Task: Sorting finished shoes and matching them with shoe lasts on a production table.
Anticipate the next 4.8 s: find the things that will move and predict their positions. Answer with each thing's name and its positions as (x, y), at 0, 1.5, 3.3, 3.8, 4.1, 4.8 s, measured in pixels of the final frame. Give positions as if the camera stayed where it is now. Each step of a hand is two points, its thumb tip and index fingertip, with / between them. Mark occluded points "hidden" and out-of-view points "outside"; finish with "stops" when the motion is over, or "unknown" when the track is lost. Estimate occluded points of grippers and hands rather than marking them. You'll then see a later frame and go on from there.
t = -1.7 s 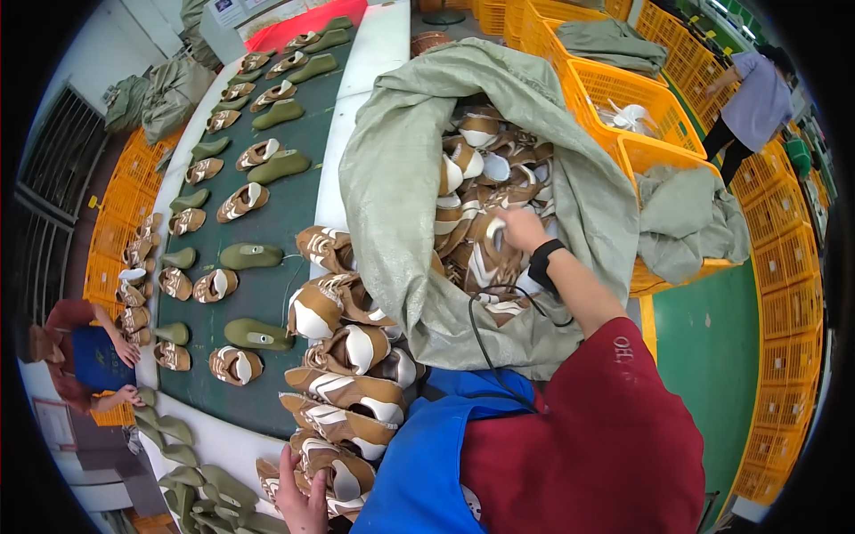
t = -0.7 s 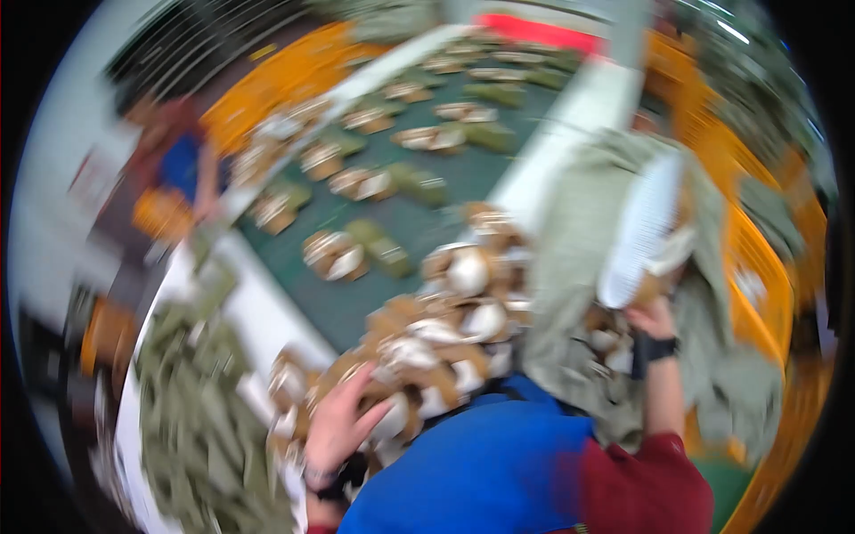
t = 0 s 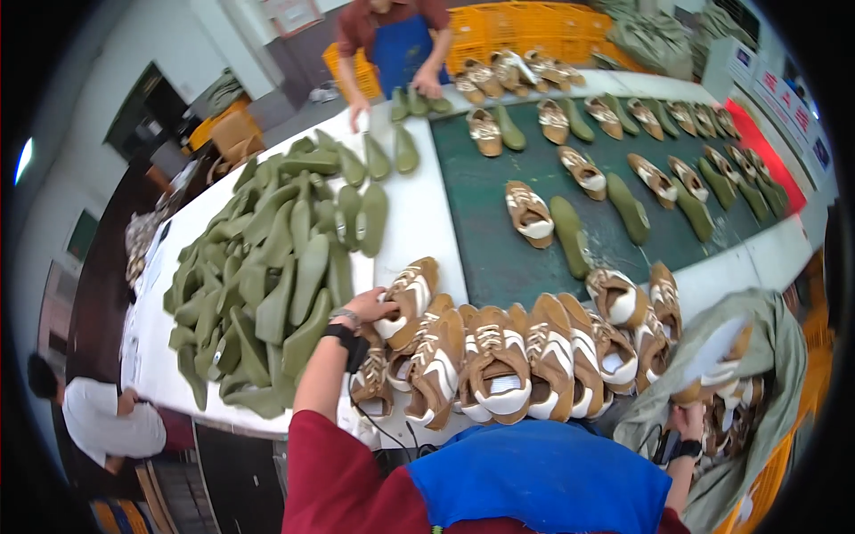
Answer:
brown and white sneaker: (715, 360) (699, 376) hidden hidden hidden hidden
brown and white sneaker: hidden hidden (691, 428) (727, 423) (744, 348) (494, 274)
left hand: (395, 307)/(382, 290) (492, 268)/(490, 258) (567, 391)/(594, 370) (543, 376)/(565, 350) (577, 395)/(612, 356) (441, 271)/(448, 255)
right hand: (688, 392)/(684, 391) (676, 398)/(673, 393) (694, 444)/(706, 436) (712, 449)/(722, 451) (745, 393)/(739, 369) (639, 356)/(624, 339)

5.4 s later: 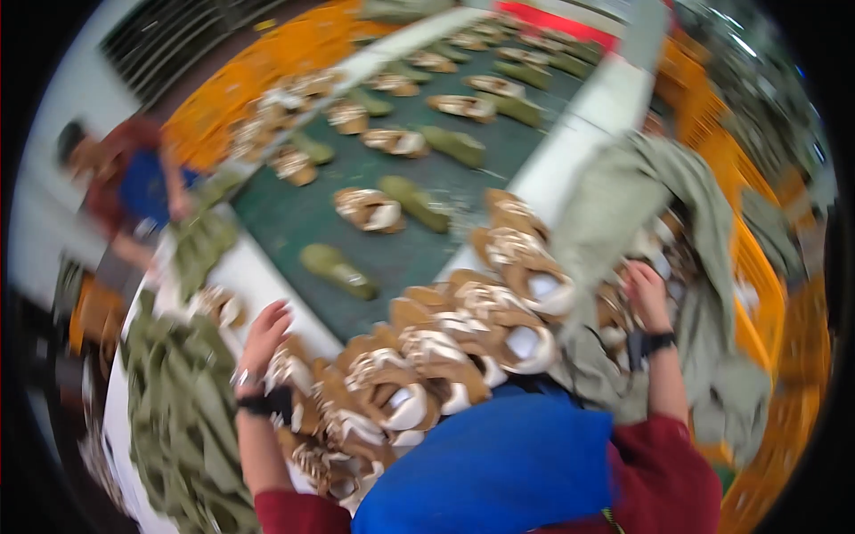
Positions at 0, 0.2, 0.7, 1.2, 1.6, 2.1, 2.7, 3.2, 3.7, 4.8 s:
brown and white sneaker: hidden hidden (631, 321) (665, 257) (528, 311) (395, 292) (290, 294) (307, 265) (318, 254) (318, 254)
left hand: (286, 317)/(283, 302) (305, 345)/(305, 319) (343, 374)/(344, 340) (391, 364)/(395, 308) (437, 281)/(428, 282) (436, 347)/(427, 299) (284, 293)/(293, 293) (322, 286)/(319, 275) (286, 283)/(283, 266) (479, 383)/(479, 305)
right hand: (632, 268)/(627, 268) (603, 339)/(609, 325) (635, 323)/(637, 314) (719, 283)/(707, 276) (625, 270)/(593, 271) (476, 362)/(462, 346) (618, 260)/(614, 251) (632, 346)/(629, 341) (617, 349)/(631, 338) (669, 245)/(677, 226)

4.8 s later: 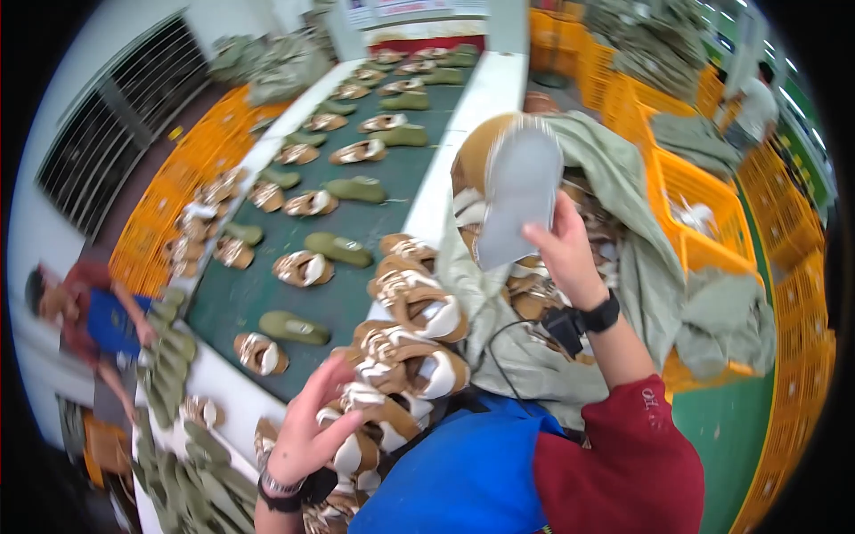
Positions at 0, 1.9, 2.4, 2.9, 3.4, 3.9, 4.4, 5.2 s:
large gray-green woven sack: (561, 260) (561, 260) (561, 260) (571, 255) (562, 250) (619, 240) (595, 230) (580, 251)
left hand: (361, 419)/(339, 355) (395, 491)/(378, 470) (473, 422)/(461, 401) (522, 289)/(527, 239) (534, 267)/(538, 277) (536, 230)/(552, 225) outside/(510, 6) (533, 226)/(538, 161)
right hand: (524, 227)/(531, 203) (566, 259)/(559, 223) (554, 228)/(548, 215) (620, 220)/(626, 179) (624, 210)/(629, 205) (720, 177)/(708, 163) (732, 104)/(719, 97) (622, 183)/(615, 176)

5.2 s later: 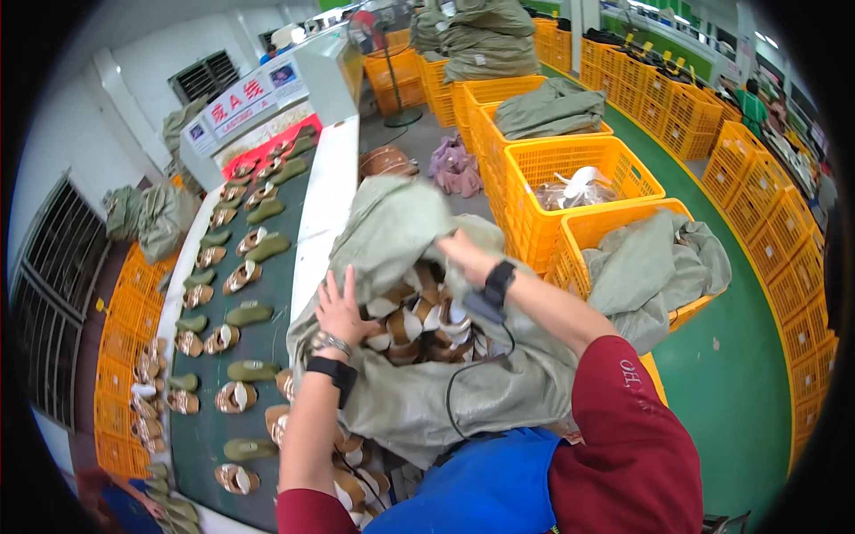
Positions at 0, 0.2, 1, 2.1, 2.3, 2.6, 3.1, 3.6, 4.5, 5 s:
large gray-green woven sack: (427, 327) (433, 316) (426, 292) (433, 298) (443, 295) (442, 288) (436, 306) stops
brown and white sneaker: hidden hidden (512, 370) (512, 370) (512, 370) (512, 370) (512, 370) (511, 348) (457, 305) (374, 335)
left hand: (371, 328)/(342, 269) (357, 273)/(332, 243) (327, 297)/(331, 277) (348, 243)/(348, 229) (359, 248)/(362, 254) (345, 261)/(347, 268) (343, 232)/(339, 224) (474, 343)/(467, 309) (448, 343)/(401, 304) (405, 350)/(339, 322)
right hand: (427, 246)/(426, 236) (479, 341)/(474, 337) (470, 241)/(460, 235) (485, 227)/(486, 226) (481, 231)/(480, 233) (467, 228)/(465, 238) (504, 227)/(505, 216) (538, 341)/(526, 308) (475, 262)/(455, 267) (552, 161)/(546, 151)

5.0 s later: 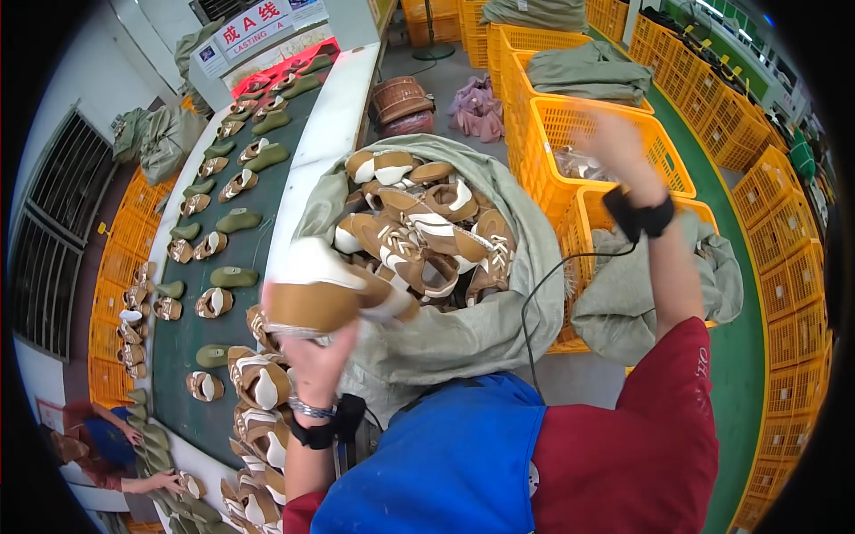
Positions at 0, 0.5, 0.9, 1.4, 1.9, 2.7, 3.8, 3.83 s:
brown and white sneaker: (334, 294) (375, 328) (407, 357) (359, 326) (353, 312) (353, 316) (367, 327) (366, 327)
brown and white sneaker: (430, 227) (430, 227) (430, 227) (441, 206) (411, 204) stops
brown and white sneaker: (387, 244) (387, 244) (387, 244) (387, 244) (410, 345) stops
brown and white sneaker: (492, 254) (492, 254) (492, 254) (492, 254) (492, 254) (417, 294) (416, 278) (416, 278)
left hand: (358, 323)/(287, 280) (384, 344)/(337, 324) (373, 383)/(379, 357) (358, 366)/(349, 338) (355, 350)/(346, 324) (356, 345)/(349, 323) (362, 351)/(358, 332) (362, 351)/(358, 332)
right hand: (585, 126)/(579, 113) (427, 334)/(415, 311) (421, 400)/(401, 391) (473, 214)/(465, 198) (406, 336)/(399, 322) (450, 323)/(427, 284) (408, 184)/(399, 161) (407, 192)/(395, 165)

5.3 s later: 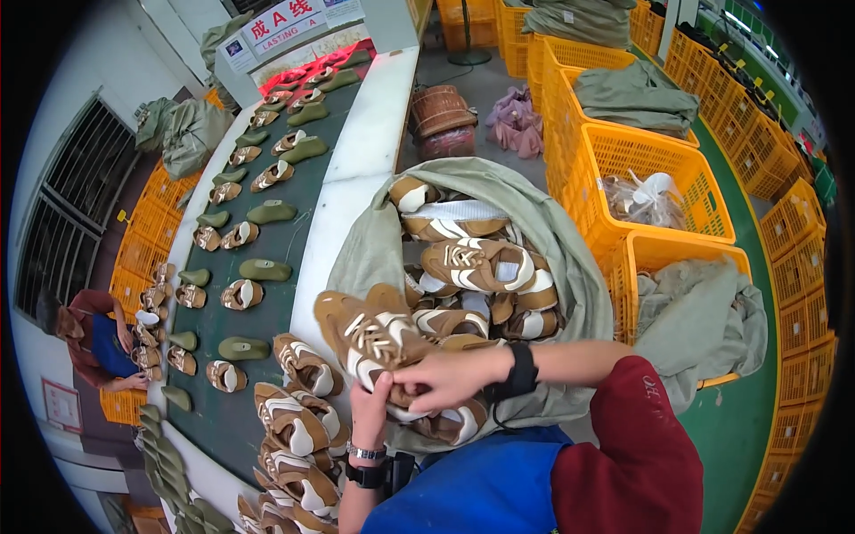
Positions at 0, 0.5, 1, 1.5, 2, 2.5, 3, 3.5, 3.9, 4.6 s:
brown and white sneaker: (398, 327) (366, 315) (368, 318) (362, 316) (386, 307) (387, 317) hidden hidden hidden (326, 351)
brown and white sneaker: (477, 264) (464, 306) (477, 289) (477, 289) (477, 289) (477, 289) (477, 289) (477, 289) (477, 289) hidden
brown and white sneaker: (374, 347) (353, 360) (365, 363) (354, 369) (353, 368) (354, 375) hidden hidden hidden hidden
brown and white sneaker: (412, 195) (412, 195) (408, 188) (490, 213) (379, 364) (378, 369) (378, 368) (363, 389) (354, 385) (321, 422)
brown and white sneaker: hidden hidden hidden (541, 297) (541, 297) (552, 323) (474, 375) (413, 412) (446, 386) (465, 304)
left hand: (386, 375)/(381, 365) (356, 383)/(346, 363) (370, 393)/(357, 374) (353, 401)/(345, 371) (362, 390)/(363, 363) (361, 391)/(364, 365) (424, 409)/(407, 385) (397, 407)/(390, 376) (373, 413)/(372, 395) (293, 446)/(297, 415)
right hand: (415, 408)/(398, 391) (471, 309)/(488, 305) (418, 195)/(402, 170) (556, 223)/(548, 215) (458, 354)/(455, 347) (563, 357)/(559, 340) (518, 451)/(519, 442) (475, 420)/(468, 382) (472, 368)/(445, 325) (534, 291)/(526, 290)

